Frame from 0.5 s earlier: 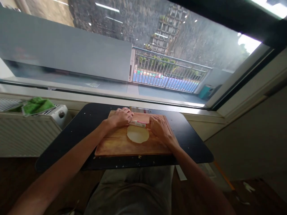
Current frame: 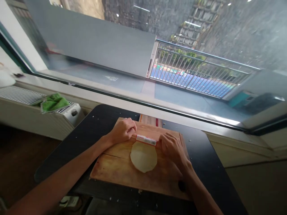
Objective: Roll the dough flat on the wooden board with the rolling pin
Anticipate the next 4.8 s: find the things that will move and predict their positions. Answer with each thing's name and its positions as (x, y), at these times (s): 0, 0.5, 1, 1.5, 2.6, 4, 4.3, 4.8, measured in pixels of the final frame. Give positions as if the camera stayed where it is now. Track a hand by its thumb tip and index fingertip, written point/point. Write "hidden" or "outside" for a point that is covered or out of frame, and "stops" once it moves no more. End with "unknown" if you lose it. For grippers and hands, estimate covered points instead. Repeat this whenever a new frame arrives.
wooden rolling pin with red and white label: (146, 140) (147, 141) (145, 139) (144, 140) (143, 147) (143, 143) (143, 146) (143, 150)
left hand: (133, 128)/(134, 133) (132, 130)/(132, 135) (131, 128)/(130, 133) (133, 127)/(131, 132) (130, 136)/(126, 141) (133, 128)/(133, 131) (130, 133)/(137, 135) (136, 143)/(139, 142)
right hand: (162, 138)/(161, 144) (166, 139)/(163, 145) (166, 140)/(161, 143) (168, 140)/(164, 145) (163, 146)/(163, 151) (156, 145)/(157, 147) (161, 144)/(159, 148) (155, 160)/(167, 155)

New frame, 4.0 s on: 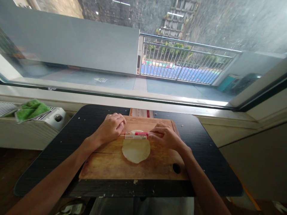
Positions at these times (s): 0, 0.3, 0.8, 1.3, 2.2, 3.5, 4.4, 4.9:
wooden rolling pin with red and white label: (136, 136) (136, 138) (136, 142) (136, 142) (136, 142) (136, 139) (136, 140) (136, 134)
left hand: (123, 123)/(125, 126) (121, 128)/(128, 129) (127, 136)/(130, 135) (129, 141)/(130, 139) (131, 141)/(131, 135) (130, 145)/(129, 138) (131, 143)/(125, 139) (132, 132)/(124, 133)
right hand: (148, 135)/(150, 137) (152, 133)/(151, 138) (149, 150)/(160, 143) (148, 148)/(156, 144) (148, 149)/(151, 145) (148, 143)/(144, 138) (148, 146)/(148, 143) (150, 136)/(148, 137)

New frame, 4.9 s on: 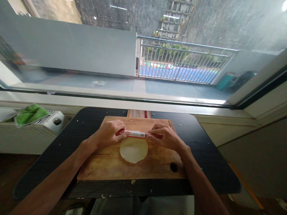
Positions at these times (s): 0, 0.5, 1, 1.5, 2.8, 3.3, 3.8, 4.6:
wooden rolling pin with red and white label: (134, 134) (134, 136) (134, 136) (134, 139) (134, 139) (134, 142) (134, 148) (132, 150)
left hand: (129, 132)/(122, 134) (132, 138)/(122, 138) (130, 132)/(126, 135) (129, 128)/(130, 121) (131, 128)/(132, 124) (131, 138)/(131, 130) (130, 154)/(130, 138) (128, 148)/(128, 136)
right hand: (148, 136)/(146, 137) (146, 135)/(148, 138) (148, 134)/(150, 137) (150, 128)/(146, 123) (150, 129)/(145, 129) (148, 136)/(145, 136) (147, 145)/(151, 136) (141, 143)/(143, 136)

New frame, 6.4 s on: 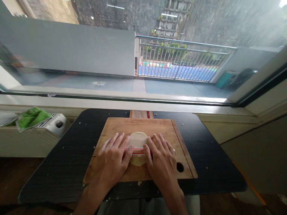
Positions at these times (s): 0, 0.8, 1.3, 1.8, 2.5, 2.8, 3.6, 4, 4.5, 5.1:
wooden rolling pin with red and white label: (137, 152) (137, 148) (137, 153) (137, 146) (137, 147) (137, 149) (138, 143) (136, 154) (137, 143) (138, 151)
left hand: (131, 146)/(130, 137) (131, 139)/(131, 132) (132, 152)/(132, 143) (133, 136)/(132, 131) (133, 140)/(132, 132) (133, 142)/(133, 135) (135, 139)/(135, 133) (128, 151)/(128, 142) (129, 133)/(128, 126) (126, 146)/(129, 137)
right hand: (147, 145)/(146, 138) (146, 136)/(144, 132) (147, 149)/(147, 139) (145, 135)/(144, 133) (146, 139)/(144, 136) (146, 141)/(145, 137) (148, 133)/(149, 127) (148, 151)/(148, 140) (148, 133)/(149, 130) (155, 151)/(154, 138)

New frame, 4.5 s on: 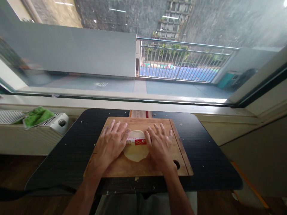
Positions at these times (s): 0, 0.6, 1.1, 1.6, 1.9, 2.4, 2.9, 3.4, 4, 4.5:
wooden rolling pin with red and white label: (135, 142) (136, 149) (136, 140) (137, 142) (137, 142) (136, 137) (137, 145) (137, 143) stops
left hand: (127, 131)/(127, 124) (124, 143)/(127, 135) (127, 135)/(129, 129) (128, 134)/(128, 129) (128, 134)/(129, 130) (130, 134)/(130, 131) (133, 137)/(132, 131) (132, 137)/(134, 131) (134, 137)/(135, 132) (134, 138)/(137, 133)
right hand: (146, 132)/(147, 128) (152, 148)/(151, 136) (149, 125)/(149, 116) (152, 132)/(152, 124) (152, 133)/(152, 126) (147, 123)/(146, 113) (151, 145)/(149, 136) (149, 139)/(147, 134) (149, 147)/(149, 137) (150, 146)/(150, 135)

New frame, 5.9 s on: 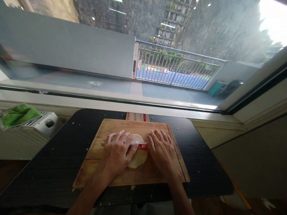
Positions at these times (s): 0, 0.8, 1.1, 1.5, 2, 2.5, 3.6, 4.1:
wooden rolling pin with red and white label: (137, 145) (137, 150) (136, 148) (137, 147) (135, 149) (131, 147) stops
left hand: (135, 143)/(135, 137) (136, 144)/(136, 139) (135, 143)/(135, 138) (134, 141)/(134, 137) (127, 138)/(126, 139) (121, 137)/(120, 140) (123, 138)/(121, 144) (123, 138)/(121, 142)
right hand: (149, 137)/(149, 132) (147, 158)/(150, 143) (149, 144)/(147, 139) (149, 141)/(147, 137) (144, 152)/(146, 141) (143, 151)/(141, 142) (147, 148)/(144, 143) (148, 148)/(144, 140)

